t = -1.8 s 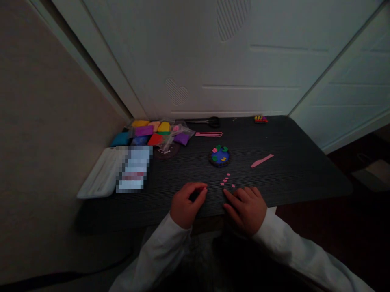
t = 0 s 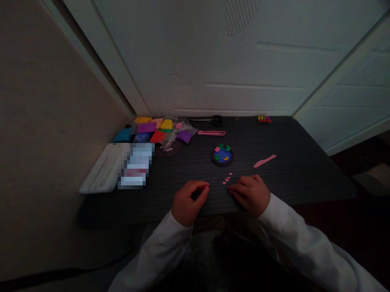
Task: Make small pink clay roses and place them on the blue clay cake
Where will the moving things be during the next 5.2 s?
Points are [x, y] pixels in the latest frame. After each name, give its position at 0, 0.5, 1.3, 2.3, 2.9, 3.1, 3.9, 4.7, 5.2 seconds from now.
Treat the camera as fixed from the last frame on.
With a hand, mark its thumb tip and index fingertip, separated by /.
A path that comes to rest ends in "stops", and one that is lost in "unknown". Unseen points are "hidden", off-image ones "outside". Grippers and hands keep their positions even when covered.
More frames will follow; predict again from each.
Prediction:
right hand: [233, 192]/[228, 189] [236, 201]/[230, 190] [232, 205]/[228, 192] [236, 214]/[228, 191] [237, 194]/[231, 188] [235, 192]/[230, 188] [240, 198]/[231, 189] [241, 202]/[231, 190] [240, 197]/[232, 189]

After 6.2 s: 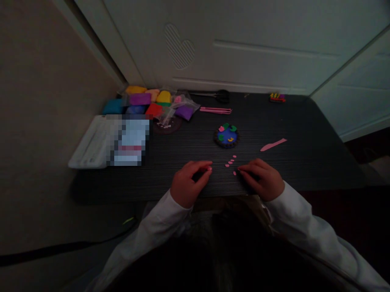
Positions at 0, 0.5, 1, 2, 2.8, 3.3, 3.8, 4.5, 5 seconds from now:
tiny pink clay lump: [210, 169] [210, 170] [210, 170] [211, 169] [213, 165] [213, 160] [212, 163] hidden hidden
left hand: [210, 174]/[212, 164] [211, 175]/[212, 166] [211, 175]/[212, 166] [211, 174]/[214, 169] [212, 168]/[213, 165] [212, 164]/[214, 155] [215, 166]/[211, 166] [218, 165]/[213, 167] [215, 163]/[216, 160]
right hand: [244, 174]/[238, 169] [237, 174]/[233, 172] [238, 173]/[234, 171] [239, 166]/[234, 165] [247, 157]/[242, 153] [250, 153]/[245, 149] [250, 153]/[245, 150] [237, 155]/[233, 154] [238, 157]/[235, 157]

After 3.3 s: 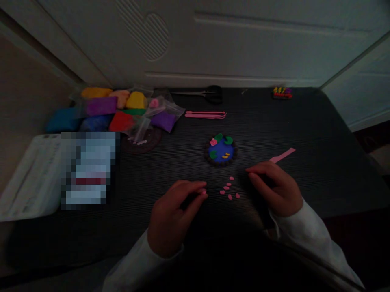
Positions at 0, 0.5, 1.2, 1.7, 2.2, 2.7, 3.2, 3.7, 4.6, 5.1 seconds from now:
small pink clay rosebud: [232, 178] [232, 178] [231, 178] [231, 180] [247, 216] [246, 240] [246, 244] [250, 250] [246, 249] [246, 252]
tiny pink clay lump: [204, 192] [202, 199] hidden hidden hidden hidden hidden [199, 216] hidden hidden
left hand: [203, 197]/[205, 184] [207, 203]/[202, 201] [210, 202]/[205, 200] [207, 198]/[208, 191] [225, 226]/[228, 213] [236, 248]/[247, 248] [240, 253]/[245, 248] [245, 263]/[251, 260] [240, 263]/[250, 263] [234, 263]/[249, 271]
right hand: [254, 178]/[247, 172] [253, 178]/[246, 173] [237, 179]/[231, 176] [238, 182]/[234, 180] [254, 227]/[252, 223] [256, 260]/[259, 261] [255, 259]/[255, 266] [261, 267]/[259, 271] [264, 266]/[264, 272] [265, 282]/outside

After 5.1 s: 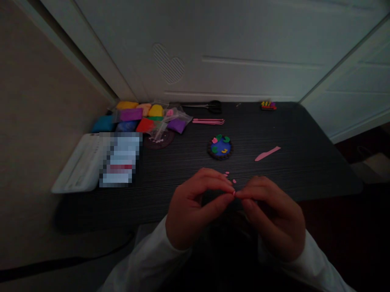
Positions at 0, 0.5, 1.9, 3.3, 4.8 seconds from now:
small pink clay rosebud: [235, 193] [230, 192] [212, 179] [223, 191] [223, 190]
pink clay petal: [227, 173] [227, 173] [226, 173] [226, 189] [225, 190]
left hand: [227, 199]/[235, 194] [225, 198]/[231, 194] [212, 183]/[212, 181] [220, 195]/[223, 193] [220, 194]/[223, 192]
right hand: [246, 207]/[237, 197] [245, 207]/[239, 198] [231, 173]/[226, 172] [229, 191]/[228, 191] [229, 194]/[227, 192]

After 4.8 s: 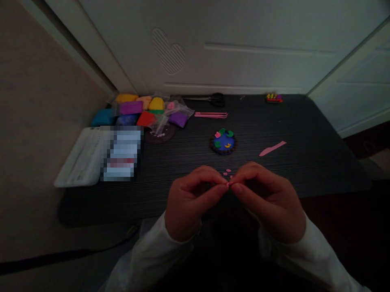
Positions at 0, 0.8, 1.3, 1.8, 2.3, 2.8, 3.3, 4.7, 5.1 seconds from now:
small pink clay rosebud: [228, 185] [230, 194] [231, 195] [233, 190] [227, 187] [211, 176] [214, 175] stops
left hand: [225, 189]/[228, 187] [229, 197]/[231, 196] [229, 198]/[231, 198] [227, 194]/[231, 192] [223, 193]/[226, 189] [210, 181]/[205, 175] [211, 180]/[208, 173] [213, 180]/[211, 173] [214, 179]/[210, 172]
right hand: [234, 189]/[232, 187] [237, 195]/[233, 194] [237, 197]/[234, 194] [235, 194]/[233, 191] [240, 192]/[238, 188] [248, 178]/[244, 175] [236, 177]/[229, 173] [234, 186]/[230, 182] [240, 185]/[234, 182]

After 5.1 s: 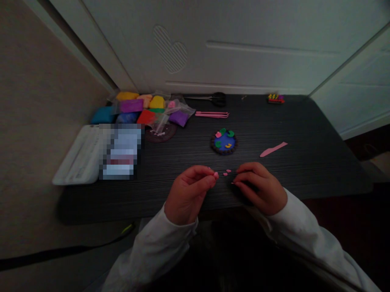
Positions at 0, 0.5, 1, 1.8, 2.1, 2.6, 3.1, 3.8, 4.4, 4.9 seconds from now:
small pink clay rosebud: [216, 174] [228, 180] [228, 179] [232, 192] [232, 192] [233, 191] [232, 191] [234, 193] [234, 194] [238, 203]
pink clay petal: [233, 182] [233, 184] [232, 183] [241, 198] [242, 197] hidden hidden hidden hidden hidden
left hand: [214, 179]/[211, 172] [226, 183]/[224, 179] [226, 182]/[224, 177] [229, 194]/[227, 189] [229, 194]/[228, 191] [230, 194]/[228, 189] [230, 194]/[228, 190] [234, 200]/[231, 192] [232, 197]/[229, 194] [236, 208]/[236, 202]
right hand: [241, 186]/[234, 183] [239, 189]/[234, 185] [239, 189]/[233, 183] [241, 206]/[238, 199] [242, 206]/[238, 199] [241, 201]/[238, 194] [240, 201]/[238, 194] [241, 201]/[238, 194] [239, 203]/[243, 196] [242, 210]/[243, 202]

